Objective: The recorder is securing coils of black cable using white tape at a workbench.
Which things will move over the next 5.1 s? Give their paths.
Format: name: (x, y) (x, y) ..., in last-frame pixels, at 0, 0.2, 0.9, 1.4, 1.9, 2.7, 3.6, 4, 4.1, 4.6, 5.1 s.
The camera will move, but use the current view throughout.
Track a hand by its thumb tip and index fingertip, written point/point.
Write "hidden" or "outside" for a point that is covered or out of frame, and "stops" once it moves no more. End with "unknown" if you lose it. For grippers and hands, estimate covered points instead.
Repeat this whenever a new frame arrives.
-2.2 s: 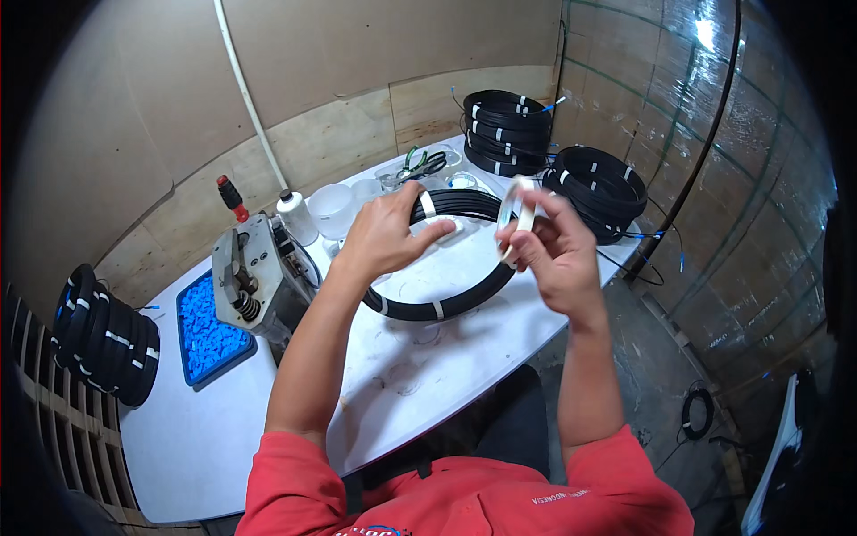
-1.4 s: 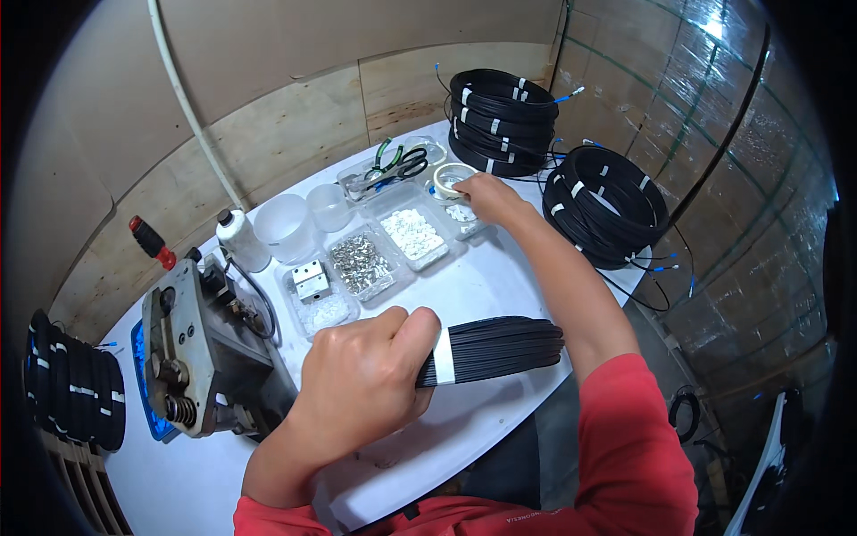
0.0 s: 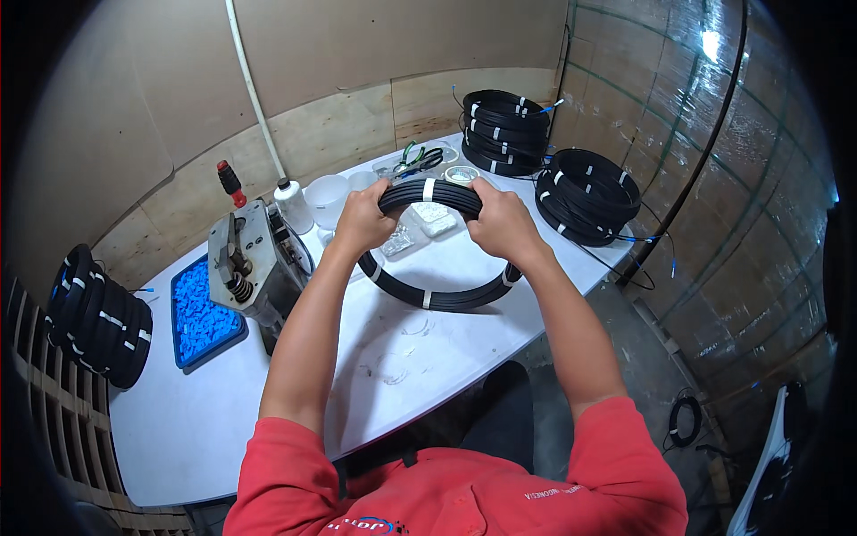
black cable coil with white tape bands: (439, 245) (445, 244) (438, 241) (437, 240) (444, 241) (447, 241) (438, 248) (438, 252) (439, 248) (435, 221) (432, 256)
left hand: (407, 205)/(394, 198) (414, 212)/(400, 205) (398, 210)/(386, 201) (398, 211)/(390, 195) (403, 217)/(395, 203) (412, 210)/(397, 200) (378, 241)/(370, 256) (377, 225)/(373, 228) (360, 216)/(362, 212) (368, 244)/(361, 243) (364, 247)/(360, 247)
right hand: (475, 216)/(474, 199) (482, 212)/(485, 196) (483, 222)/(491, 208) (481, 222)/(490, 211) (481, 214)/(485, 200) (489, 215)/(490, 203) (499, 238)/(503, 232) (500, 259)/(507, 249) (504, 261)/(512, 251) (500, 252)/(502, 245) (506, 240)/(506, 225)

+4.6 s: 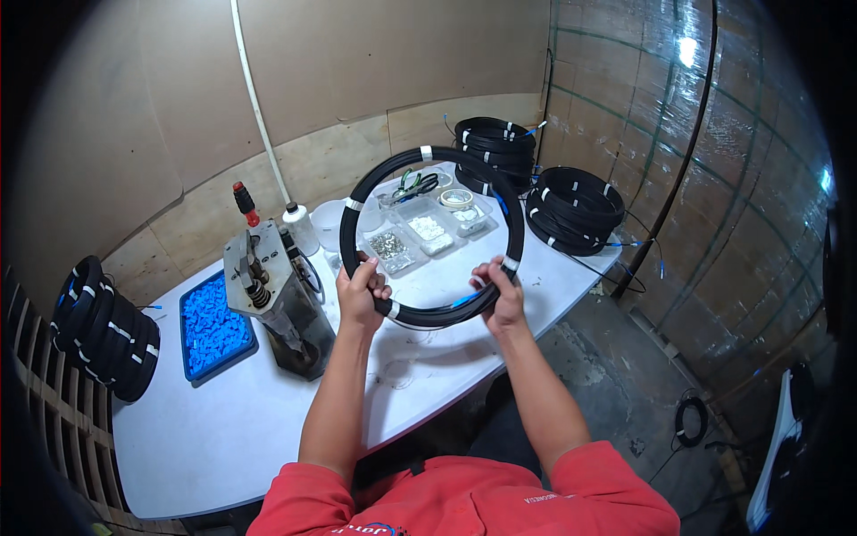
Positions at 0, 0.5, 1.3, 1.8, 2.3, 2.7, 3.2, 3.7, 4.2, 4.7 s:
black cable coil with white tape bands: (433, 237) (431, 269) (441, 227) (449, 228) (439, 244) (436, 279) (439, 278) (446, 268) (445, 267) (438, 253)
left hand: (373, 259)/(366, 259) (368, 263)/(364, 264) (390, 271)/(388, 258) (406, 268)/(393, 257) (379, 261)/(371, 255) (351, 234)/(375, 256) (361, 244)/(381, 257) (357, 246)/(384, 253) (355, 249)/(381, 255) (375, 272)/(370, 266)
right hand: (493, 263)/(494, 256) (497, 249)/(497, 238) (514, 255)/(506, 246) (508, 267)/(508, 259) (538, 264)/(510, 252) (507, 246)/(496, 247) (515, 245)/(508, 255) (522, 249)/(516, 257) (509, 261)/(508, 250) (512, 271)/(505, 256)

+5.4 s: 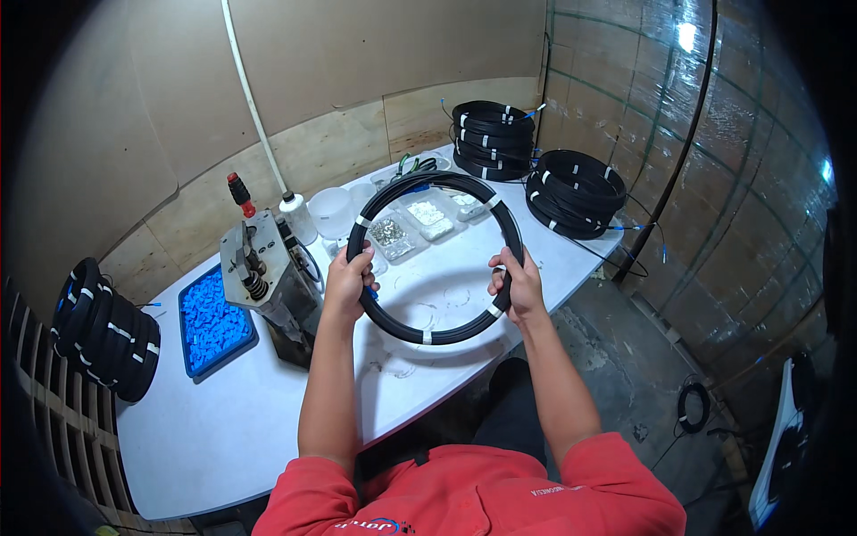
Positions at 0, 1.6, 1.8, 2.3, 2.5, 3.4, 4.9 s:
black cable coil with white tape bands: (435, 257) (443, 274) (452, 239) (438, 246) (437, 255) (433, 244) (434, 232)
left hand: (373, 249)/(371, 247) (382, 235)/(369, 229) (380, 271)/(385, 263) (380, 267)/(371, 266) (377, 256)/(370, 255) (365, 238)/(372, 255) (349, 231)/(360, 251)
right hand: (505, 248)/(499, 242) (504, 267)/(504, 252) (508, 262)/(513, 250) (518, 242)/(508, 237) (507, 241)/(502, 245) (513, 230)/(505, 238) (501, 256)/(515, 241)

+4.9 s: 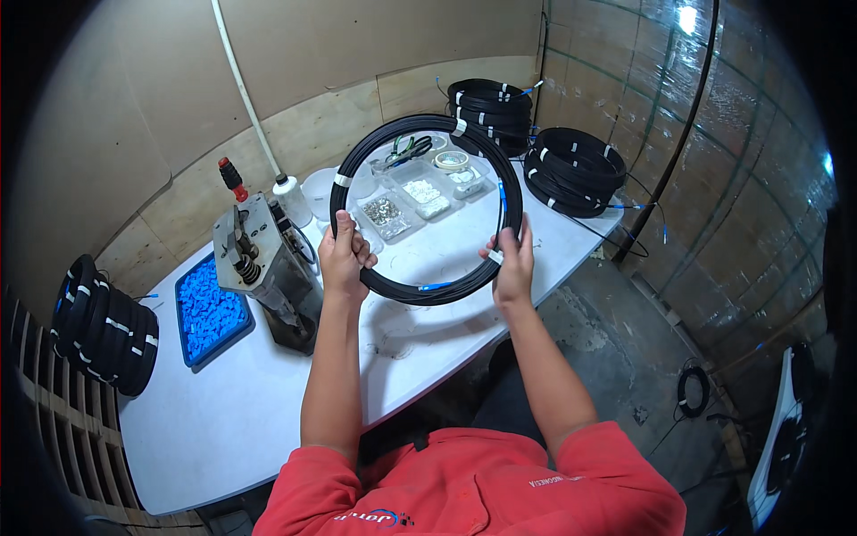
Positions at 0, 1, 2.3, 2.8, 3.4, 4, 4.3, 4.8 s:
black cable coil with white tape bands: (426, 210) (423, 234) (430, 252) (421, 244) (419, 238) (427, 236) (435, 274) (419, 236)
left hand: (339, 212)/(351, 232) (348, 225)/(355, 237) (367, 231)/(363, 230) (357, 241)/(350, 241) (354, 244)/(350, 246) (351, 242)/(359, 250) (372, 240)/(377, 241) (357, 250)/(355, 238)
right hand: (495, 233)/(510, 218) (498, 227)/(494, 230) (500, 217)/(493, 215) (509, 203)/(482, 204) (514, 227)/(493, 226) (496, 230)/(500, 223) (488, 222)/(481, 210) (509, 211)/(489, 218)

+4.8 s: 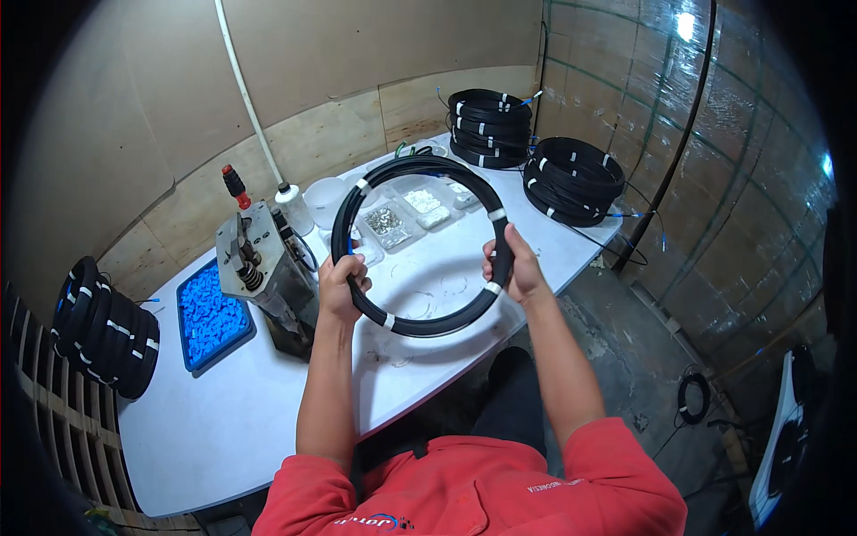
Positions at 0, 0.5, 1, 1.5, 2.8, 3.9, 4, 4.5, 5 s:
black cable coil with white tape bands: (422, 245) (419, 251) (436, 273) (441, 275) (423, 260) (425, 262) (425, 263) (441, 282) (428, 256)
left hand: (360, 258)/(359, 247) (357, 259)/(356, 255) (377, 253)/(375, 250) (381, 271)/(375, 260) (361, 261)/(354, 263) (364, 259)/(356, 264) (364, 258)/(356, 264) (391, 251)/(386, 253) (367, 254)/(357, 258)
right hand: (511, 221)/(491, 227) (484, 241)/(488, 232) (489, 235)/(485, 208) (482, 208)/(470, 198) (489, 240)/(490, 237) (494, 239)/(496, 242) (493, 241)/(496, 242) (484, 234)/(473, 210) (512, 218)/(489, 219)

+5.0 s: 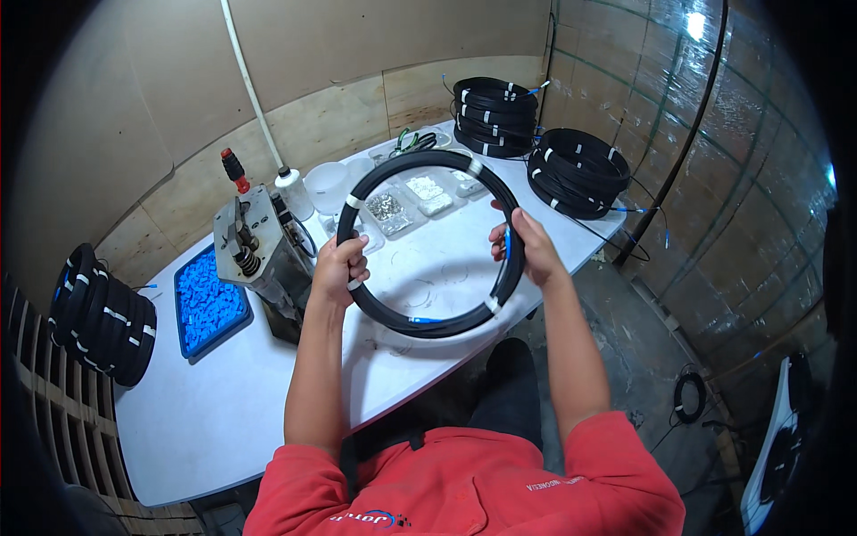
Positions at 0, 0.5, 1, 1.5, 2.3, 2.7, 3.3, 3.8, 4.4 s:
black cable coil with white tape bands: (430, 243) (434, 241) (434, 252) (435, 250) (424, 230) (423, 228) (444, 270) (435, 244) (430, 241)
left hand: (368, 239)/(357, 243) (370, 236)/(361, 246) (371, 234)/(367, 241) (372, 242)/(364, 234) (352, 231)/(350, 231) (352, 228)/(349, 232) (395, 242)/(387, 240) (369, 237)/(365, 237) (361, 241)/(358, 250)
right hand: (517, 207)/(494, 207) (502, 225)/(498, 215) (508, 221)/(497, 211) (518, 198)/(490, 191) (502, 213)/(494, 210) (502, 214)/(493, 210) (501, 213)/(494, 214) (527, 213)/(499, 209) (498, 235)/(496, 228)

